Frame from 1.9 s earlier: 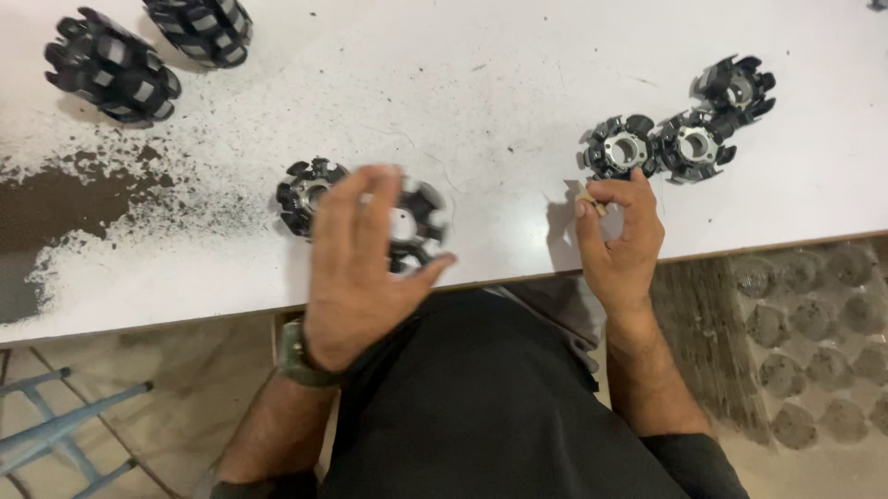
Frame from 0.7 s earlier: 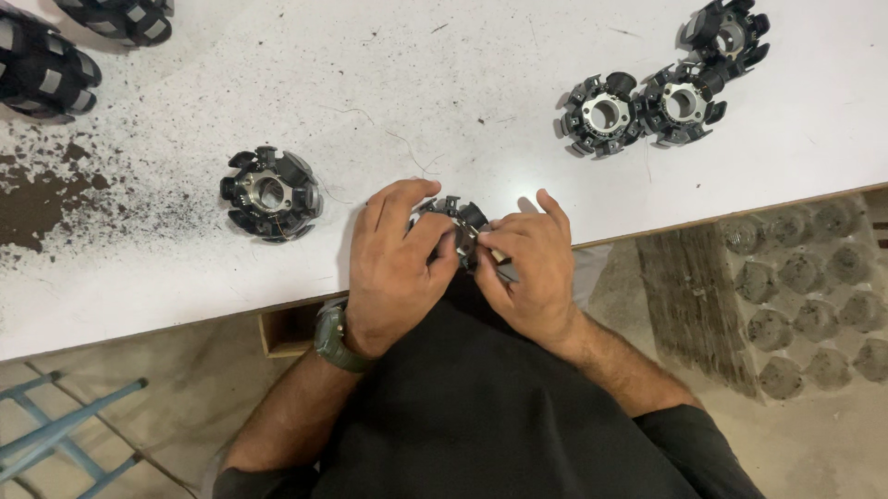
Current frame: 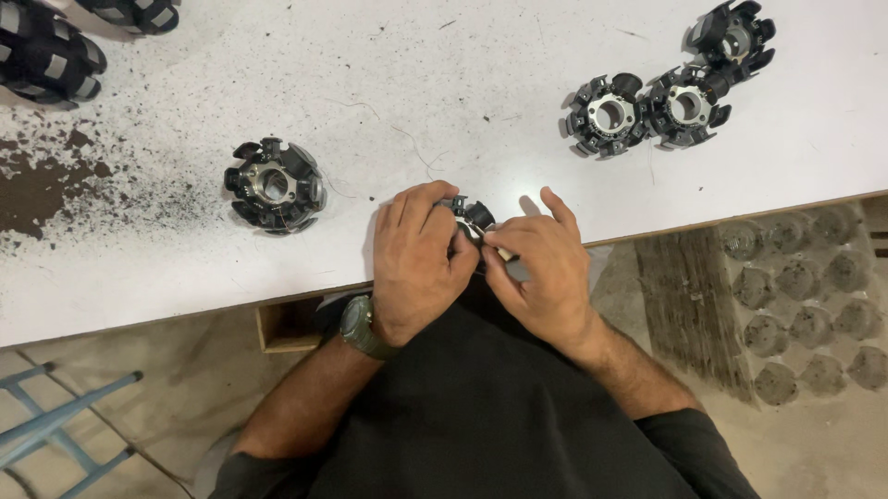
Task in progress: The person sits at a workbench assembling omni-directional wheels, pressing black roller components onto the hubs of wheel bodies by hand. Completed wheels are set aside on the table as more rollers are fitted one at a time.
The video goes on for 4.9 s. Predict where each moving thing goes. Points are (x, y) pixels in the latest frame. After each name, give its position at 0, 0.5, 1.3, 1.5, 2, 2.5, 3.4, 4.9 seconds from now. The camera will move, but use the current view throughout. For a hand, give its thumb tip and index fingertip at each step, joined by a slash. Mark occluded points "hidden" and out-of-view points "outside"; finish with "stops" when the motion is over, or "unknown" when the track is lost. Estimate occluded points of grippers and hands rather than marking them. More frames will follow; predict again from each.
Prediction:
small blade with taped handle: (501, 249) (503, 249) (508, 212) (507, 214) (499, 213) (501, 226) (498, 229) (498, 244)
left hand: (458, 235)/(451, 227) (462, 233)/(453, 222) (448, 230)/(437, 213) (455, 219)/(448, 207) (453, 230)/(445, 210) (447, 219)/(437, 209) (442, 218)/(441, 204) (437, 226)/(437, 208)
right hand: (489, 250)/(493, 237) (491, 249)/(493, 238) (503, 216)/(512, 206) (502, 215)/(508, 207) (495, 218)/(505, 207) (487, 221)/(496, 209) (483, 220)/(493, 208) (481, 237)/(487, 230)

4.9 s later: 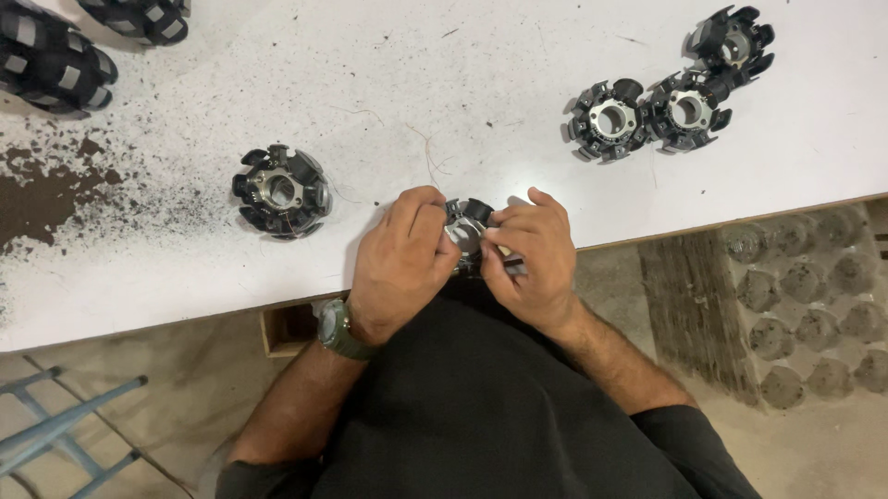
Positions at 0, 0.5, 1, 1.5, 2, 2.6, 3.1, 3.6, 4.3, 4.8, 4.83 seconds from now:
small blade with taped handle: (501, 248) (500, 248) (588, 156) (537, 214) (497, 229) (477, 231) (474, 251) (470, 255) (473, 247) (479, 246) (484, 244)
black wheel with metal hub: (466, 236) (469, 228) (554, 162) (576, 147) stops
black wheel with metal hub: (279, 189) (279, 189) (282, 182) (454, 235) (445, 237) (425, 240) stops
left hand: (441, 231)/(441, 213) (448, 230)/(447, 213) (329, 206)/(221, 120) (495, 264)/(446, 210) (428, 227)/(412, 230) (390, 249)/(364, 234) (432, 241)/(426, 223) (427, 241)/(424, 228) (435, 236)/(427, 232) (410, 228)/(398, 228) (407, 230)/(393, 222)
right hand: (484, 241)/(490, 234) (480, 233)/(484, 221) (577, 156)/(584, 144) (535, 223)/(550, 215) (492, 232)/(495, 218) (464, 229)/(469, 215) (461, 253)/(466, 235) (457, 252)/(456, 236) (464, 248)/(463, 234) (467, 243)/(470, 228) (469, 241)/(472, 227)

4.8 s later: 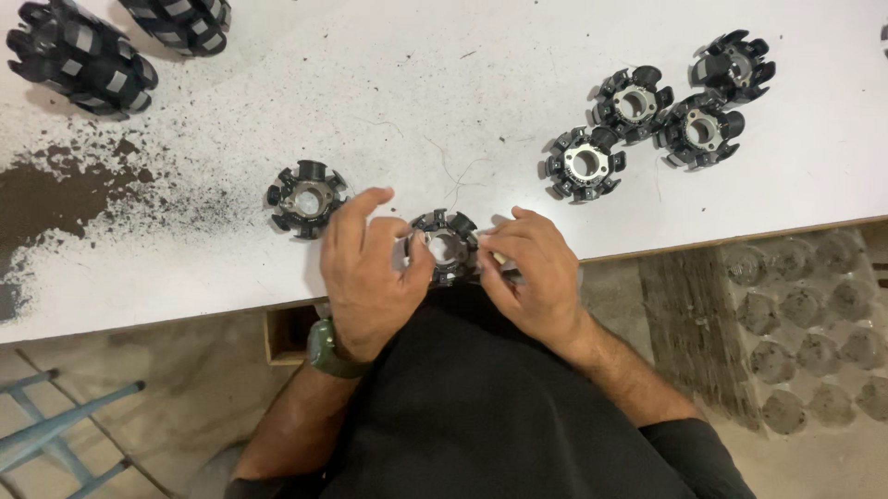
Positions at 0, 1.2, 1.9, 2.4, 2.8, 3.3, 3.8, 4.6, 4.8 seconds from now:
small blade with taped handle: (494, 254) (479, 259) (557, 197) (618, 149) (447, 314) (543, 216) (495, 231) (494, 255) (491, 253)
black wheel with metal hub: (443, 247) (454, 251) (457, 247) (593, 133) (604, 126) stops
black wheel with metal hub: (307, 200) (307, 200) (307, 200) (320, 195) (329, 213) (451, 240) stops
left hand: (421, 238)/(408, 229) (436, 243)/(434, 226) (429, 259)/(424, 251) (370, 213)/(292, 142) (374, 246)/(320, 162) (474, 281)/(450, 212) (419, 227)/(405, 225) (453, 243)/(450, 231) (452, 246)/(450, 233)
right hand: (480, 251)/(484, 237) (464, 257)/(467, 245) (476, 250)/(471, 237) (606, 152)/(616, 141) (449, 314)/(442, 303) (542, 228)/(557, 208) (485, 232)/(492, 218) (482, 254)/(485, 240) (480, 252)/(484, 241)

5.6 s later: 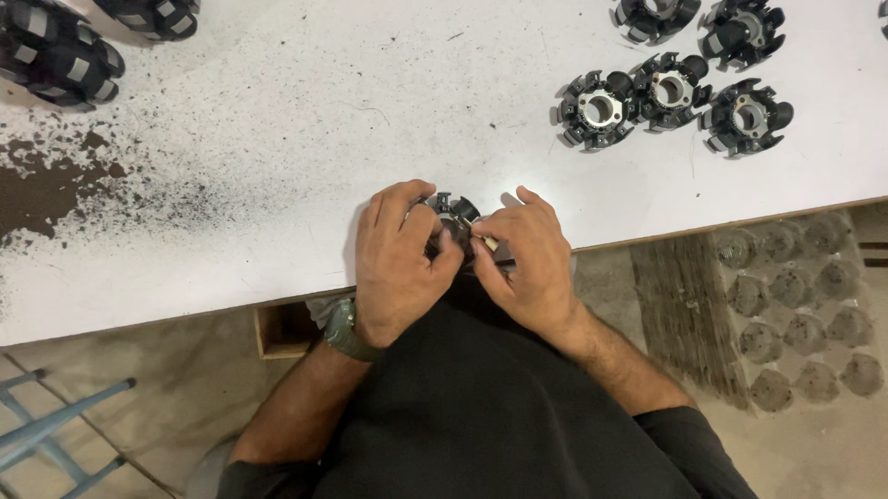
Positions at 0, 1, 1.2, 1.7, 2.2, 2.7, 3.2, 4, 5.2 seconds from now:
small blade with taped handle: (486, 240) (485, 241) (487, 241) (489, 241) (489, 241) (510, 220) (489, 225) (491, 217) (490, 245)
left hand: (443, 235)/(436, 227) (455, 228)/(444, 226) (450, 227)/(443, 221) (450, 228)/(443, 225) (450, 228)/(445, 224) (371, 177)/(353, 171) (447, 224)/(433, 207) (436, 221)/(425, 201) (439, 232)/(438, 219)
right hand: (477, 243)/(480, 227) (475, 241)/(475, 229) (477, 241)/(479, 230) (477, 242)/(480, 228) (477, 242)/(478, 231) (507, 224)/(513, 214) (479, 223)/(478, 215) (477, 217)/(481, 207) (475, 244)/(479, 233)

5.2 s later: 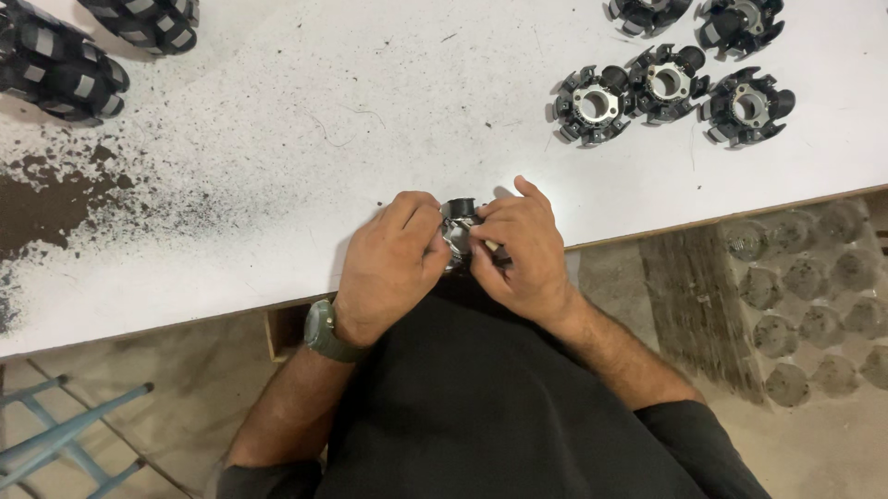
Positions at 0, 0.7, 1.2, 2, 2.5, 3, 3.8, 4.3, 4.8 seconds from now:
small blade with taped handle: (490, 244) (541, 201) (554, 139) (538, 185) (578, 193) (532, 225) (511, 240) (514, 245) (520, 242)
black wheel with metal hub: (459, 236) (516, 201) (640, 139) stops
black wheel with metal hub: outside outside (190, 52) (310, 162) (468, 217) (484, 227) stops
black wheel with metal hub: (144, 12) (144, 12) (218, 78) (325, 173) (308, 181) stops
black wheel with metal hub: (165, 32) (165, 32) (230, 92) (333, 188) hidden hidden hidden hidden hidden
right hand: (475, 244)/(478, 232) (530, 198)/(534, 189) (558, 148)/(565, 136) (542, 194)/(550, 182) (576, 200)/(590, 188) (526, 233)/(538, 220) (505, 245)/(513, 230) stops

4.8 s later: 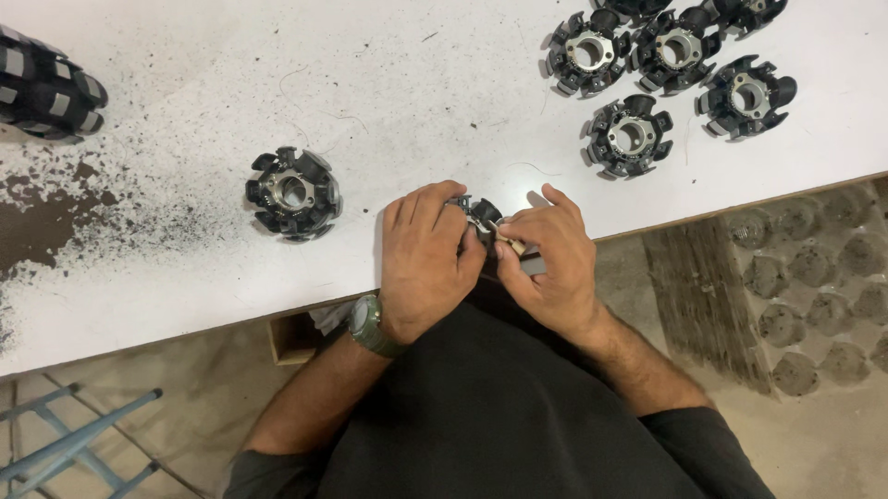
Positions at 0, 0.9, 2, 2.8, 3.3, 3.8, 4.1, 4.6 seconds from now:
small blade with taped handle: (512, 243) (519, 239) (510, 224) (506, 245) (504, 250) (540, 205) (563, 176) (544, 193)
black wheel with metal hub: (472, 233) (464, 232) (470, 233) (475, 238) (476, 238) (475, 233) (547, 119) (547, 119)
black wheel with metal hub: (291, 191) (291, 191) (291, 191) (291, 191) (291, 191) (291, 191) (291, 189) (434, 224)
left hand: (469, 233)/(461, 227) (432, 228)/(429, 195) (458, 215)/(459, 198) (458, 220)/(455, 207) (454, 231)/(451, 217) (450, 227)/(445, 214) (350, 204)/(252, 134) (471, 250)/(419, 168)
right hand: (500, 243)/(505, 230) (507, 240)/(511, 227) (497, 225)/(503, 213) (492, 245)/(498, 233) (488, 245)/(493, 234) (497, 233)/(490, 218) (558, 177)/(566, 165) (546, 201)/(555, 187)

